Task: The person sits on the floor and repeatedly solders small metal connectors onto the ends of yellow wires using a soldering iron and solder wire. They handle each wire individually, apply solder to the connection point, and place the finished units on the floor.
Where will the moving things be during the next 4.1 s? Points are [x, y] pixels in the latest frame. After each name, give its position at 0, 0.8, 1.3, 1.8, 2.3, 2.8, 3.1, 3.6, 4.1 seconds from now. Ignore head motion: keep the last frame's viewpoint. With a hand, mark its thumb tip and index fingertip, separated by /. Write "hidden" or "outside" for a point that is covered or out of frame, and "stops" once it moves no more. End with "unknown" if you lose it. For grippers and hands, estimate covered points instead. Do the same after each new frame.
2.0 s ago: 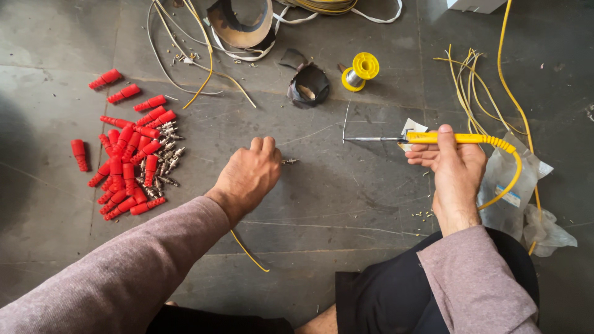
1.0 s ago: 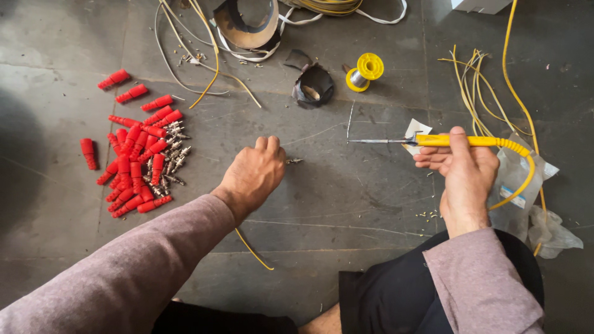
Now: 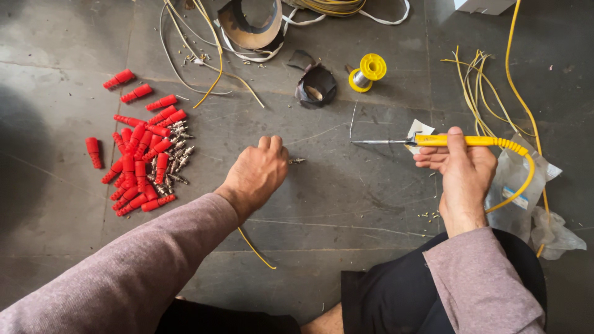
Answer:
yellow soldering iron: [432, 141] [375, 154] [370, 153] [369, 154] [367, 155] [368, 155] [368, 155] [399, 141] [436, 130]
right hand: [457, 129]/[436, 140] [394, 144]/[380, 148] [386, 145]/[373, 147] [382, 146]/[372, 148] [381, 148]/[372, 148] [380, 148]/[372, 148] [380, 149]/[371, 149] [422, 133]/[405, 136] [462, 127]/[444, 131]

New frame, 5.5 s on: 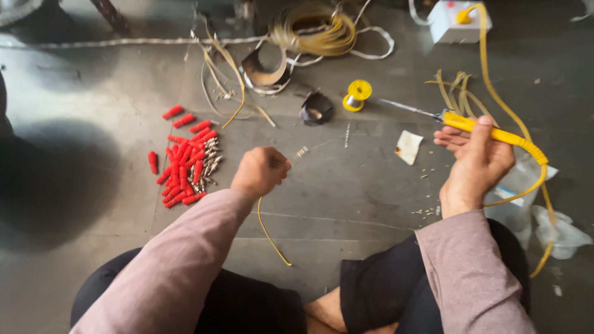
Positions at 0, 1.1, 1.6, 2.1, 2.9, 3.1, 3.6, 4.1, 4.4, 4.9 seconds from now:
yellow soldering iron: [460, 122] [368, 175] [364, 172] stops
yellow wire with metal connector: [260, 204] [280, 177] [325, 143] [323, 148] [281, 207] [266, 179] [215, 134] [226, 74] stops
left hand: [287, 165]/[283, 165] [280, 118]/[289, 126] [318, 152]/[319, 151] [315, 157]/[314, 152] [260, 153]/[269, 154] [251, 137]/[254, 144] [215, 104]/[218, 118] [179, 95]/[189, 100] [191, 110]/[202, 113] [181, 115]/[197, 113]
right hand: [486, 116]/[469, 120] [371, 154]/[355, 175] [362, 177]/[359, 198] [363, 181]/[358, 199] [356, 179]/[353, 194] [357, 174]/[353, 188] [390, 148]/[383, 164] [463, 110]/[472, 98] [459, 112]/[462, 111] [503, 96]/[502, 94]

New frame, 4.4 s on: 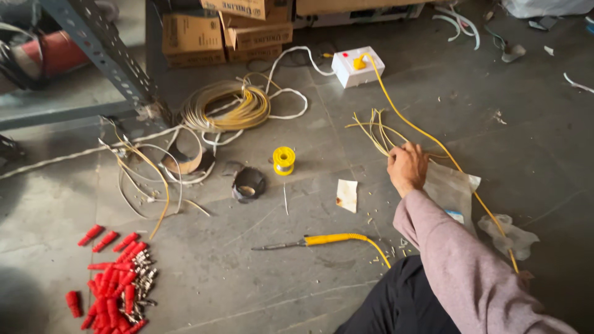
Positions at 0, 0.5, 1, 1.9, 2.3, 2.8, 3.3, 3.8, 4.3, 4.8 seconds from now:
short yellow and grey wire: hidden [405, 145] [293, 155] [271, 227] [280, 236] [291, 240] [271, 277] [288, 245] [288, 240] [71, 215]
left hand: [100, 246]/[118, 239] [78, 271]/[104, 252] [221, 220]/[247, 208] [251, 248]/[266, 236] [267, 248]/[275, 247] [284, 249]/[290, 250] [268, 253]/[281, 259] [274, 250]/[272, 244] [282, 253]/[287, 246] [60, 228]/[70, 216]
right hand: [383, 149]/[385, 147] [413, 128]/[411, 127] [324, 211]/[325, 210] [275, 309]/[266, 287] [302, 243]/[288, 242] [300, 242]/[298, 247] [290, 263]/[287, 262] [296, 250]/[297, 248] [305, 238]/[300, 238] [205, 267]/[201, 259]

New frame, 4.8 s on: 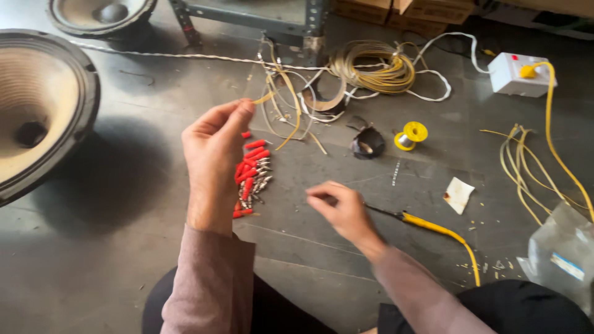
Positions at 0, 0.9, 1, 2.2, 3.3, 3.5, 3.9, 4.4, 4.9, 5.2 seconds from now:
short yellow and grey wire: [258, 101] [294, 112] [341, 121] [411, 202] [371, 208] [390, 216] [386, 216] [386, 215] [385, 214] [383, 210]
small metal connector: hidden [343, 190] [359, 195] [420, 209] [421, 216] [421, 217] [421, 221] [420, 222] [419, 221] [417, 215]
left hand: [251, 107]/[254, 102] [292, 103]/[296, 108] [330, 121]/[334, 128] [402, 205]/[403, 203] [398, 215]/[391, 216] [405, 224]/[397, 226] [401, 222]/[391, 221] [399, 219]/[392, 220] [395, 218]/[391, 219] [393, 211]/[389, 215]
right hand: [308, 197]/[306, 190] [341, 195]/[343, 188] [369, 204]/[367, 196] [433, 212]/[430, 202] [441, 213]/[426, 210] [439, 217]/[428, 212] [433, 223]/[430, 213] [433, 222]/[431, 213] [433, 222]/[430, 212] [452, 203]/[431, 202]

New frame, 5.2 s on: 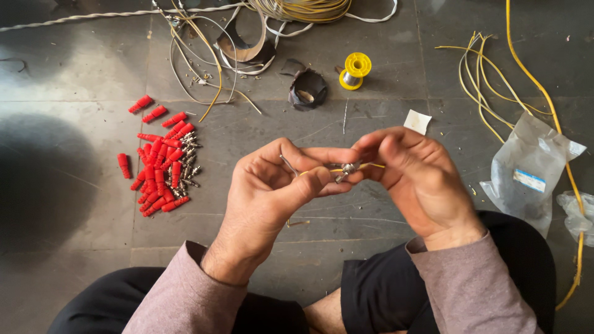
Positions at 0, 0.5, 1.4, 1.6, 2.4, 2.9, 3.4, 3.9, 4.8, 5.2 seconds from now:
yellow soldering iron: hidden [372, 168] [437, 120] [430, 117] [423, 118] [423, 118] [424, 121] [423, 119] [529, 178] [505, 182]
short yellow and grey wire: [306, 173] [297, 162] [271, 128] [272, 129] [273, 131] [275, 131] [274, 131] [274, 132] [283, 155] [283, 155]
small metal connector: [347, 170] [334, 157] [289, 122] [287, 123] [291, 125] [292, 126] [291, 126] [292, 127] [316, 136] [317, 135]
left hand: [320, 171]/[314, 177] [308, 158]/[302, 164] [268, 129]/[257, 138] [268, 130]/[256, 140] [270, 134]/[261, 140] [271, 135]/[260, 143] [271, 133]/[259, 142] [271, 134]/[259, 143] [301, 148]/[291, 150] [303, 147]/[294, 149]
right hand: [391, 144]/[370, 148] [397, 164]/[382, 175] [461, 104]/[448, 115] [450, 104]/[434, 118] [444, 104]/[428, 115] [444, 103]/[427, 115] [446, 105]/[432, 116] [445, 104]/[429, 115] [574, 226]/[549, 193] [573, 227]/[542, 195]

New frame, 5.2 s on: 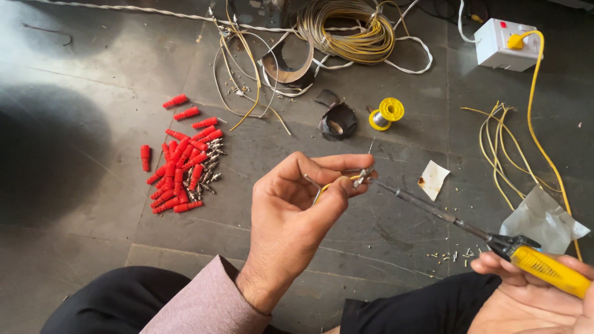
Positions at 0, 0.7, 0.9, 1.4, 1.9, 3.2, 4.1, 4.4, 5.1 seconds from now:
yellow soldering iron: [520, 254] [507, 247] [509, 249] [507, 250] [507, 252] [513, 258] [515, 260] [512, 260] [522, 263]
right hand: [584, 314]/[555, 274] [578, 294]/[540, 266] [578, 296]/[541, 267] [583, 299]/[546, 268] [582, 300]/[549, 268] [585, 303]/[558, 268] [576, 306]/[554, 269] [574, 308]/[553, 270] [569, 269]/[518, 251]

